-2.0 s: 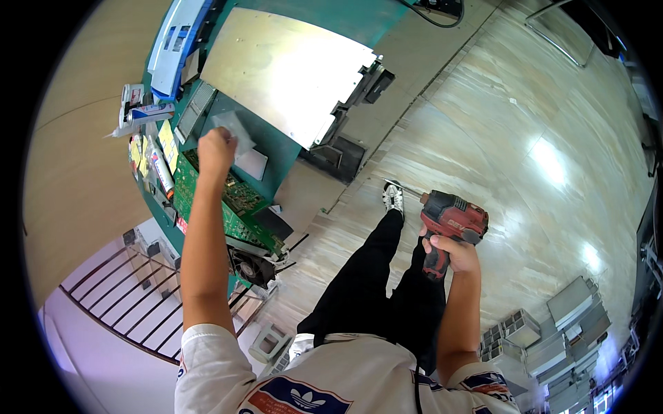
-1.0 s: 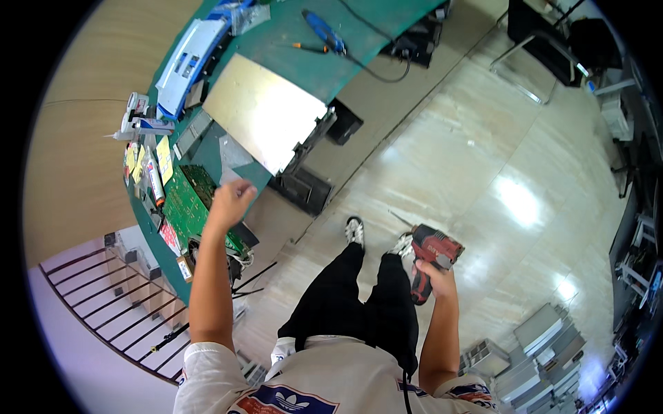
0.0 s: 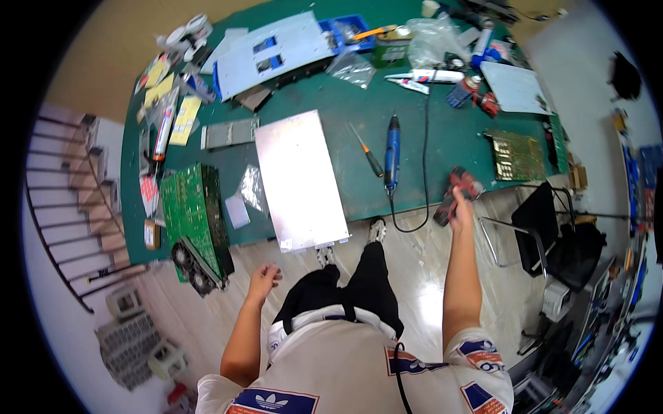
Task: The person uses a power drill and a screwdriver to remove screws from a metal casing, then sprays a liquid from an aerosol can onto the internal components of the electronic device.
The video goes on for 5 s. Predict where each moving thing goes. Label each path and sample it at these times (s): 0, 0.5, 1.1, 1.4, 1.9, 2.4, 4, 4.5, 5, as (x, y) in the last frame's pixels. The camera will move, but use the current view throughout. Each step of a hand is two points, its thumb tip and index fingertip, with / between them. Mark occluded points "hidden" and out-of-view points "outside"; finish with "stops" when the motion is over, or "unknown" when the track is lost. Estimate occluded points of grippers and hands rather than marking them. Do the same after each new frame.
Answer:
red cordless drill: (460, 189) (458, 158) stops
left hand: (275, 266)/(277, 266) (280, 265)/(287, 267) (275, 258)/(281, 261) (275, 259)/(281, 261) (282, 259)/(288, 260) (280, 253)/(283, 257) (281, 249)/(279, 247) (283, 247)/(283, 243) (278, 247)/(276, 241)
right hand: (455, 188)/(455, 186) (454, 168)/(463, 181) (414, 223)/(416, 226) (409, 229)/(411, 232) (389, 235)/(391, 235) (352, 241)/(357, 241) (334, 239)/(338, 251) (339, 237)/(342, 249) (340, 236)/(335, 247)

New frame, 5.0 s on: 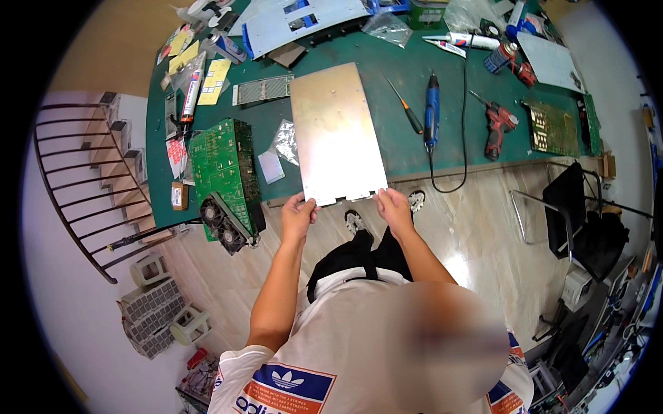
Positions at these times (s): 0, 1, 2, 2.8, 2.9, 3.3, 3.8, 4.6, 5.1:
blue and red aerosol can with straw: (499, 58) (499, 58) (499, 58) (497, 65) (493, 77) (437, 116) (350, 146) (436, 240) (445, 242)
left hand: (314, 200)/(312, 195) (320, 203)/(313, 197) (323, 277)/(315, 276) (377, 207)/(362, 195) (419, 175)/(395, 154) (443, 175)/(400, 142) (311, 187)/(365, 201) (370, 246)/(423, 276) (419, 272)/(417, 262)
right hand: (379, 190)/(373, 201) (425, 215)/(429, 220) (505, 107)/(511, 96) (516, 55)/(489, 42) (516, 66)/(476, 45) (465, 96)/(442, 81) (452, 173)/(443, 152) (487, 241)/(518, 174) (454, 238)/(488, 200)

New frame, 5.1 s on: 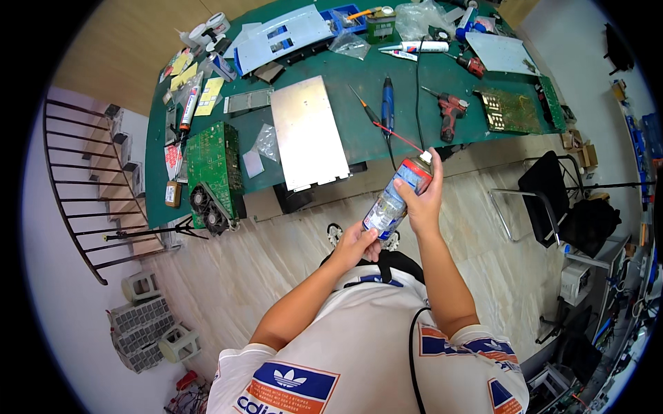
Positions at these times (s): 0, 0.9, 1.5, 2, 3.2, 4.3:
blue and red aerosol can with straw: (398, 198) (375, 197) (365, 197) (362, 197) (362, 198) (384, 182)
left hand: (377, 229)/(378, 228) (309, 158)/(305, 146) (310, 156)/(305, 144) (310, 156)/(305, 145) (309, 155)/(304, 144) (311, 161)/(304, 149)
right hand: (397, 182)/(428, 152) (371, 203)/(377, 179) (360, 201)/(369, 177) (356, 201)/(367, 178) (357, 201)/(368, 178) (380, 183)/(379, 156)

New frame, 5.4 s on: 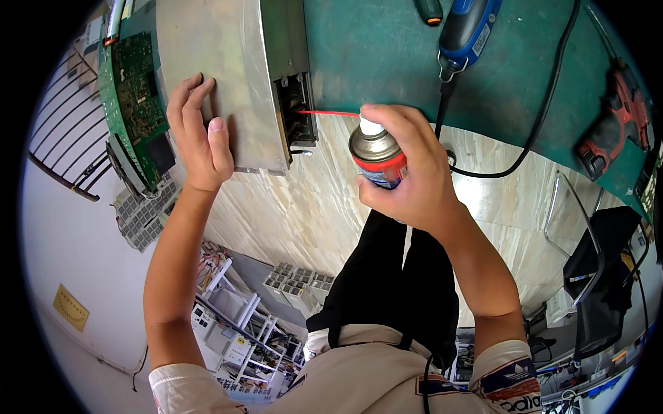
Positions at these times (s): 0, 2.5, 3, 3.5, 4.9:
blue and red aerosol can with straw: (378, 158) (385, 153) (387, 156) (387, 155) (410, 220)
left hand: (214, 118)/(206, 80) (217, 116)/(209, 81) (216, 117)/(207, 81) (216, 118)/(206, 80) (204, 110)/(200, 73)
right hand: (369, 174)/(366, 111) (374, 172)/(367, 108) (377, 175)/(368, 110) (377, 173)/(368, 109) (387, 211)/(434, 173)

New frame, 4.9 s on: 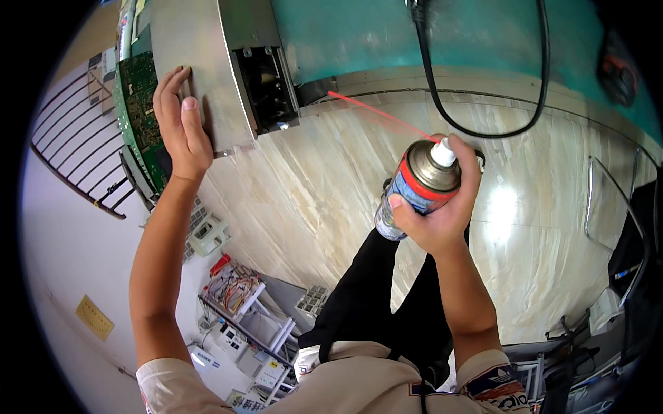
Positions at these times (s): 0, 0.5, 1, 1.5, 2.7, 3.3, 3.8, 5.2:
silver metal-cased electronic device: (212, 57) (212, 57) (212, 57) (212, 57) (201, 22) outside (116, 52) (122, 60)
blue and red aerosol can with straw: (416, 190) (467, 255) hidden hidden hidden hidden hidden hidden
left hand: (186, 100)/(185, 69) (199, 83)/(194, 60) (212, 96)/(204, 70) (227, 97)/(214, 70) (238, 105)/(267, 105) (322, 113)/(364, 116) (247, 121)/(253, 94) (211, 215)/(204, 178)
right hand: (397, 197)/(446, 137) (457, 261)/(545, 228) unknown

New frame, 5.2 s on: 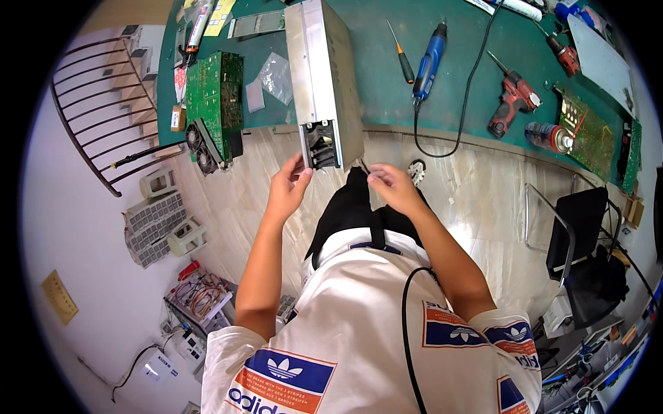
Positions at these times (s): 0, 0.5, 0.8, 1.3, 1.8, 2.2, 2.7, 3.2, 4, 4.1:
silver metal-cased electronic device: (322, 83) (323, 81) (327, 78) (319, 77) (310, 76) (312, 82) stops
blue and red aerosol can with straw: (548, 137) (548, 137) (550, 140) (510, 137) (378, 130) (363, 124) stops
left hand: (310, 171)/(302, 153) (309, 171)/(299, 158) (310, 166)/(301, 155) (314, 172)/(308, 162) (315, 175)/(307, 164) (314, 178)/(307, 168) stops
right hand: (372, 178)/(371, 168) (526, 171)/(543, 177) (536, 130)/(564, 144) (515, 156)/(563, 124) (403, 176)/(386, 125) (390, 167)/(356, 134) (382, 167)/(349, 138) (383, 165)/(350, 136) stops

